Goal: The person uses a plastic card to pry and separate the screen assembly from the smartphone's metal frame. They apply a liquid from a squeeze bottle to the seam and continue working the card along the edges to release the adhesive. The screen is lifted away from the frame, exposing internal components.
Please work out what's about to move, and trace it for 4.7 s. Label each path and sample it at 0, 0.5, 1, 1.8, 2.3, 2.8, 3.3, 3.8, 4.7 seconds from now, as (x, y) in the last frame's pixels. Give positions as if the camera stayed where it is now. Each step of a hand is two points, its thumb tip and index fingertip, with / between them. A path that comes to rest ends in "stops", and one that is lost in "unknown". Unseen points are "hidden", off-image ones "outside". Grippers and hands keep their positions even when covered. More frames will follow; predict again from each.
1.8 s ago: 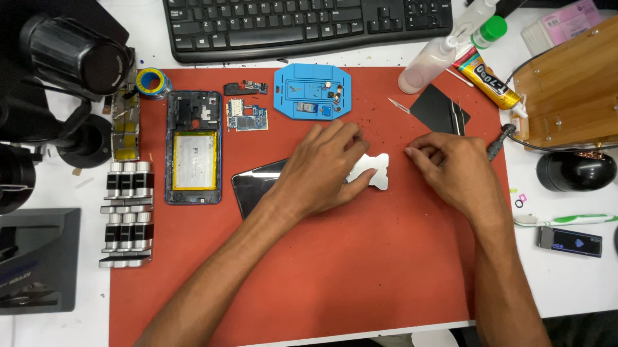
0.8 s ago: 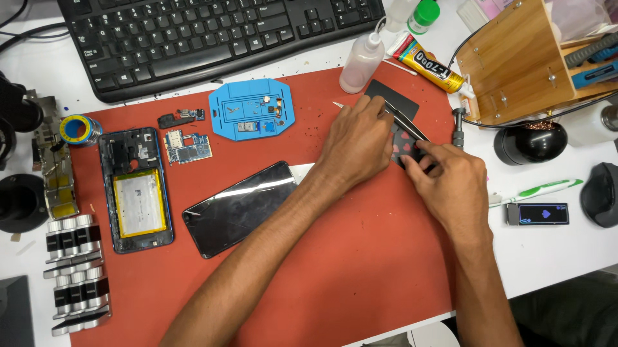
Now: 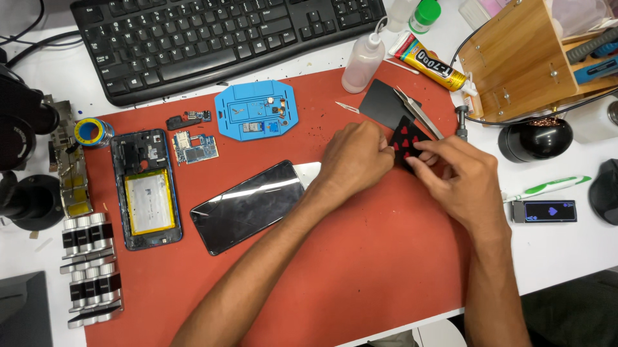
black phone screen assembly: (249, 207) (249, 207) (249, 207) (249, 207) (248, 204) (244, 207) (231, 201) (234, 201) (228, 208)
black playing card with red hearts: (410, 145) (357, 152) (299, 156) (334, 169) (329, 171) (326, 180) (321, 172) (318, 171) (319, 181)
flat silver metal pry tool: (309, 174) (309, 174) (309, 174) (309, 174) (309, 174) (309, 174) (321, 165) (331, 156) (345, 160)
left hand: (387, 155)/(379, 165) (323, 146)/(329, 160) (271, 143)/(275, 157) (301, 165)/(299, 143) (297, 216)/(273, 166) (295, 220)/(271, 169) (277, 217)/(264, 162) (289, 206)/(255, 158) (290, 209)/(255, 163)
right hand: (412, 159)/(414, 146) (374, 158)/(373, 133) (302, 180)/(301, 126) (328, 179)/(323, 146) (315, 182)/(316, 153) (312, 174)/(316, 159) (352, 156)/(326, 138) (333, 171)/(330, 145) (343, 139)/(352, 121)

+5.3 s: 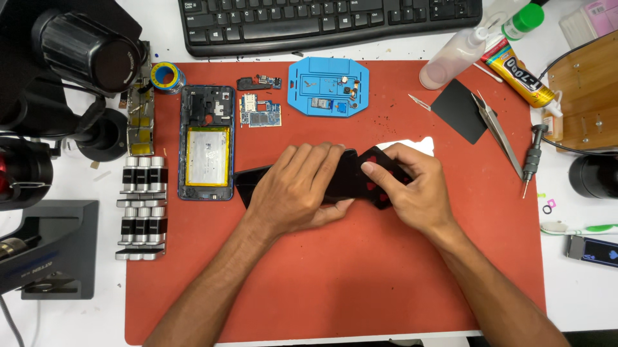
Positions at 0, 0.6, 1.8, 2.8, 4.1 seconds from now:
black phone screen assembly: (299, 181) (307, 183) (305, 188) (322, 192) (311, 195)
large translucent squeeze bottle: (451, 59) (451, 59) (451, 59) (470, 54) (411, 130)
left hand: (355, 196)/(343, 147) (350, 204)/(348, 146) (351, 208)/(341, 154) (505, 27)/(520, 9) (330, 153)/(336, 150)
right hand: (364, 164)/(369, 171) (377, 158)/(380, 173) (431, 114)/(418, 126) (440, 73)/(480, 35) (409, 133)/(403, 123)

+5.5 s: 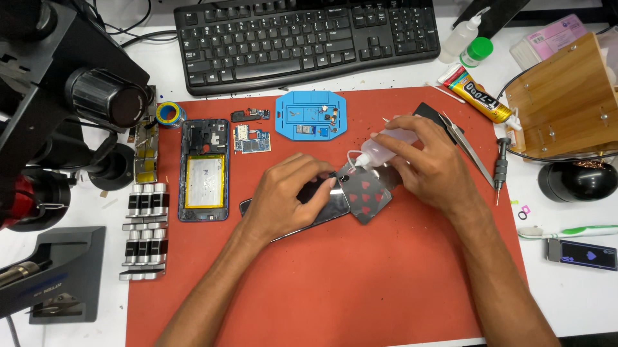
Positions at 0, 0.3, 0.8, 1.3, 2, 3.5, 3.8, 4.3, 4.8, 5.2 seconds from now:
large translucent squeeze bottle: (384, 147) (384, 148) (385, 148) (376, 154) (375, 157) (418, 92) stops
left hand: (334, 179)/(335, 172) (359, 167)/(359, 155) (354, 157)/(360, 155) (342, 150)/(348, 149) (342, 151)/(346, 152) (401, 118)/(409, 83) (402, 107)/(408, 80) (353, 150)/(348, 139) (339, 226)/(324, 173) (339, 222)/(322, 171)
right hand: (384, 150)/(377, 138) (382, 158)/(378, 136) (381, 160)/(379, 134) (368, 168)/(370, 134) (366, 170)/(368, 139) (408, 106)/(436, 76) (409, 98)/(434, 74) (368, 168)/(374, 158) (354, 188)/(356, 183) (351, 183)/(352, 181)

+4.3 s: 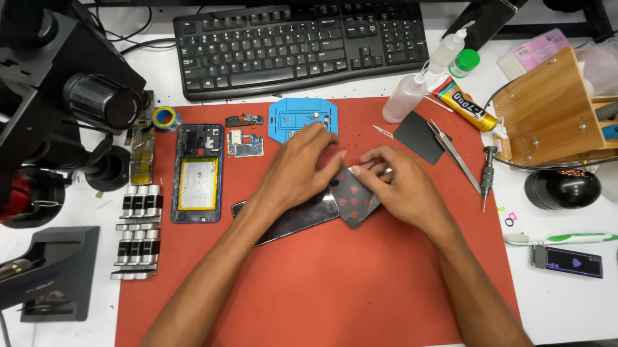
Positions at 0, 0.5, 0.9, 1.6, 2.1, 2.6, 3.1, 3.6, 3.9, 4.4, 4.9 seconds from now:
left hand: (341, 156)/(337, 145) (327, 230)/(314, 178) (328, 225)/(312, 176) (326, 232)/(314, 184) (326, 224)/(310, 177) (325, 227)/(311, 179) (325, 231)/(314, 182) (326, 230)/(314, 181) (326, 234)/(317, 184) (327, 236)/(318, 185) (325, 230)/(313, 180)
right hand: (356, 174)/(363, 164) (343, 193)/(346, 188) (340, 188)/(342, 187) (343, 181)/(346, 182) (346, 176)/(346, 181) (343, 176)/(345, 182) (333, 199)/(342, 203) (336, 195)/(344, 202) (338, 201)/(346, 208) (338, 200)/(345, 210) (337, 193)/(345, 202)

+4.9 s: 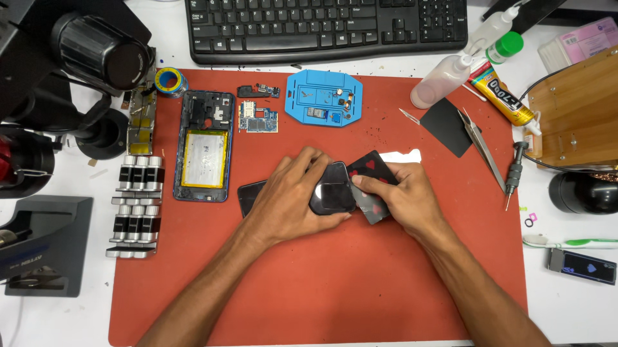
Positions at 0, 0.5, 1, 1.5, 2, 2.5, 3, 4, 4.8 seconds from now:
black phone screen assembly: (296, 195) (295, 203) (295, 206) (293, 205) (296, 208) (297, 210) (295, 209) (287, 200) (284, 207)
black playing card with red hearts: (373, 187) (375, 192) (376, 196) (374, 195) (377, 198) (380, 199) (380, 197) (378, 193) (373, 227)
left hand: (343, 218)/(334, 164) (341, 230)/(338, 174) (337, 234)/(339, 178) (338, 230)/(337, 175) (336, 238)/(339, 181) (338, 241)/(342, 185) (334, 234)/(339, 181) (332, 206)/(332, 177) (325, 222)/(326, 219)
right hand: (356, 179)/(365, 190) (359, 187)/(368, 197) (356, 192)/(366, 202) (355, 187)/(365, 200) (356, 196)/(367, 207) (359, 195)/(370, 207) (353, 195)/(363, 207) (357, 188)/(356, 196) (354, 211)/(353, 210)

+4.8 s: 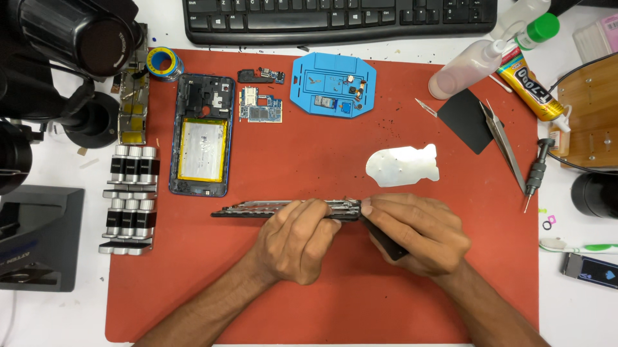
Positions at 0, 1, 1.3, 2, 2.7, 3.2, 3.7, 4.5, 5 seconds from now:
black phone screen assembly: (288, 209) (284, 201) (288, 197) (289, 186) (300, 177) (301, 184) (301, 183) (299, 194) (295, 197)
black playing card with red hearts: (385, 234) (386, 227) (391, 219) (391, 202) (390, 183) (388, 191) (390, 187) (387, 216) (386, 218)
left hand: (332, 226)/(333, 223) (336, 214)/(341, 199) (338, 207)/(346, 193) (344, 188)/(356, 175) (344, 202)/(333, 150) (345, 215)/(336, 157) (344, 214)/(335, 156) (328, 205)/(344, 203) (327, 202)/(341, 203)
right hand: (364, 215)/(364, 214) (370, 206)/(367, 207) (371, 198)/(369, 201) (374, 183)/(369, 190) (366, 165)/(372, 188) (368, 175)/(378, 200) (361, 171)/(370, 188) (401, 200)/(379, 211) (394, 195)/(378, 211)

